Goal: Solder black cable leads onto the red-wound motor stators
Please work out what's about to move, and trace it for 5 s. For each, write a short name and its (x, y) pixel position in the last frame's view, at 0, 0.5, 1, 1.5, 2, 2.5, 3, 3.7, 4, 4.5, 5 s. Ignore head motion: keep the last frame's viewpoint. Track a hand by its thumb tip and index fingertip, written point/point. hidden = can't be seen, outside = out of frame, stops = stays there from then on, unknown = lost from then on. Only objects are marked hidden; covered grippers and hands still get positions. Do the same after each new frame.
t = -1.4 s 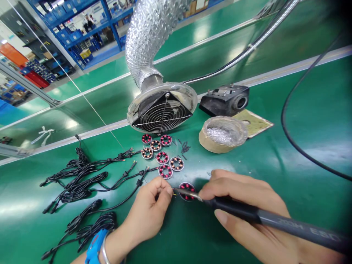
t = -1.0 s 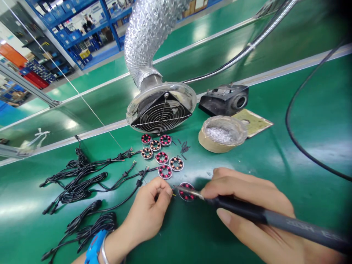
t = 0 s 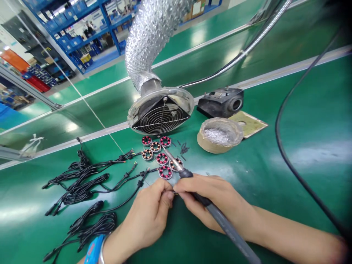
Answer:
soldering iron: (212, 209) (211, 208) (212, 201) (255, 218) (255, 222) (260, 223) (210, 214) (213, 213) (210, 207) (236, 210) (266, 216)
right hand: (185, 190)/(174, 191) (188, 193)/(175, 189) (187, 187)/(177, 185) (220, 209)/(205, 206) (218, 209)/(206, 211) (221, 207)/(203, 200) (186, 193)/(174, 195) (189, 198)/(175, 195) (187, 193)/(173, 190) (201, 194)/(184, 181) (224, 207)/(212, 207)

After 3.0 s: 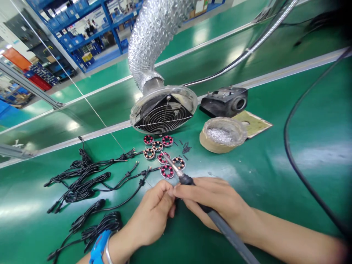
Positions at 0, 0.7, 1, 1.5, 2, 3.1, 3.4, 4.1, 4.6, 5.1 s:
soldering iron: (213, 214) (216, 213) (213, 207) (240, 210) (272, 216) (285, 191) (243, 200) (204, 205) (205, 210) (202, 198)
red-wound motor stator: (188, 193) (187, 197) (187, 192) (186, 188) (185, 188) (185, 188) (185, 188) (181, 191) (194, 213) (211, 241)
red-wound motor stator: (167, 172) (167, 172) (167, 172) (167, 172) (167, 172) (167, 172) (167, 172) (167, 172) (167, 172) (175, 194)
thin solder wire: (105, 125) (107, 122) (106, 123) (104, 125) (105, 124) (106, 125) (104, 125) (115, 117) (125, 109) (117, 109)
left hand: (174, 187)/(173, 206) (178, 188)/(172, 205) (177, 188)/(170, 201) (176, 186)/(170, 199) (175, 186)/(171, 199) (175, 186)/(171, 199) (175, 184)/(172, 197) (174, 191)/(172, 203) (164, 209)/(175, 206) (166, 187)/(177, 192)
right hand: (189, 192)/(177, 194) (191, 198)/(178, 194) (189, 192)/(176, 189) (204, 193)/(187, 180) (228, 207)/(216, 207) (236, 169)/(225, 153) (211, 178)/(205, 179) (185, 192)/(177, 192) (190, 195)/(180, 197) (182, 196)/(180, 179)

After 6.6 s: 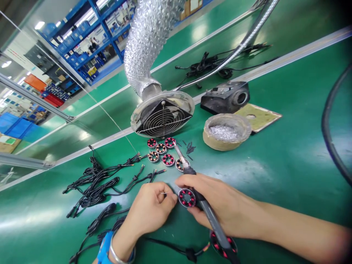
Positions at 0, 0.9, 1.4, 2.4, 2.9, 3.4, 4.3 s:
soldering iron: (205, 205) (207, 196) (217, 204) (218, 213) (217, 208) (217, 204) (208, 202)
red-wound motor stator: (186, 198) (189, 187) (186, 185) stops
bundled black cable: (101, 218) (99, 220) (112, 214) (110, 219) (113, 219) (114, 216) (112, 210)
thin solder wire: (118, 127) (118, 127) (130, 107) (113, 116) (103, 122) (106, 122) (113, 121)
left hand: (179, 192)/(172, 201) (148, 188)/(145, 188) (173, 200)/(175, 197) (181, 199)/(181, 211) (172, 189)/(178, 198) unknown
right hand: (197, 203)/(177, 187) (198, 191)/(179, 177) (193, 192)/(184, 185) (194, 201)/(186, 200) (191, 199)/(186, 191) (194, 196)/(186, 182) (192, 191)/(177, 182)

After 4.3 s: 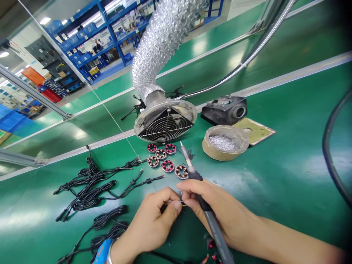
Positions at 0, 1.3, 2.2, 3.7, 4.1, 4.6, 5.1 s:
soldering iron: (209, 211) (241, 195) (243, 205) (224, 205) (215, 209) (207, 201) (207, 199)
thin solder wire: (117, 123) (114, 131) (116, 131) (116, 132) (117, 130) (111, 133) (110, 134)
left hand: (181, 201)/(180, 213) (172, 187)/(170, 191) (173, 187)/(171, 192) (175, 186)/(173, 196) (180, 195)/(179, 204) (177, 190)/(172, 201) (179, 188)/(173, 199)
right hand: (193, 199)/(179, 190) (209, 188)/(202, 188) (212, 197)/(202, 193) (193, 188)/(183, 187) (189, 193)/(180, 196) (189, 193)/(180, 191) (189, 193)/(179, 187)

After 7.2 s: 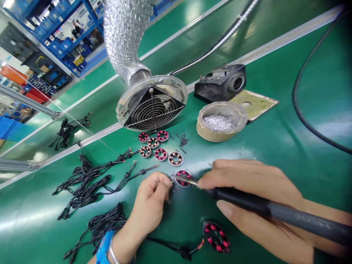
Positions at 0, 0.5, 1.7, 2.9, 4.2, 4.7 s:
soldering iron: (267, 208) (210, 205) (206, 196) (261, 209) (260, 179) (200, 198)
red-wound motor stator: (184, 178) (184, 178) (184, 178) (184, 178) (184, 178) (172, 177)
bundled black cable: (106, 216) (104, 218) (103, 218) (106, 217) (104, 218) (97, 217)
thin solder wire: (88, 131) (89, 129) (88, 130) (94, 133) (91, 131) (93, 124)
right hand: (219, 194)/(200, 192) (185, 187)/(170, 192) (184, 182)/(170, 183) (217, 200)/(204, 200) (224, 162)/(223, 156) (183, 184)/(177, 187)

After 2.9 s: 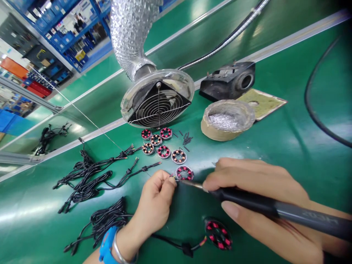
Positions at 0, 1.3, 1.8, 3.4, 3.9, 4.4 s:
soldering iron: (272, 208) (268, 178) (205, 196) (206, 216) (143, 185) (104, 167)
red-wound motor stator: (218, 234) (218, 234) (218, 234) (218, 234) (151, 196) (99, 168)
red-wound motor stator: (184, 175) (184, 175) (175, 174) (189, 204) (140, 178) (106, 160)
bundled black cable: (108, 221) (108, 221) (108, 221) hidden (105, 237) (30, 211)
bundled black cable: (108, 212) (106, 213) (99, 211) (63, 250) (103, 227) (29, 207)
thin solder wire: (96, 128) (93, 125) (96, 119) (121, 120) (39, 90) (40, 87)
left hand: (176, 175)/(170, 189) (171, 174)/(171, 185) (169, 180)/(167, 192) (115, 202)/(132, 187) (109, 245)/(108, 211) (16, 217)/(20, 208)
right hand: (224, 198)/(211, 197) (230, 160)/(229, 154) (187, 181)/(181, 184) (188, 203)/(174, 200) unknown

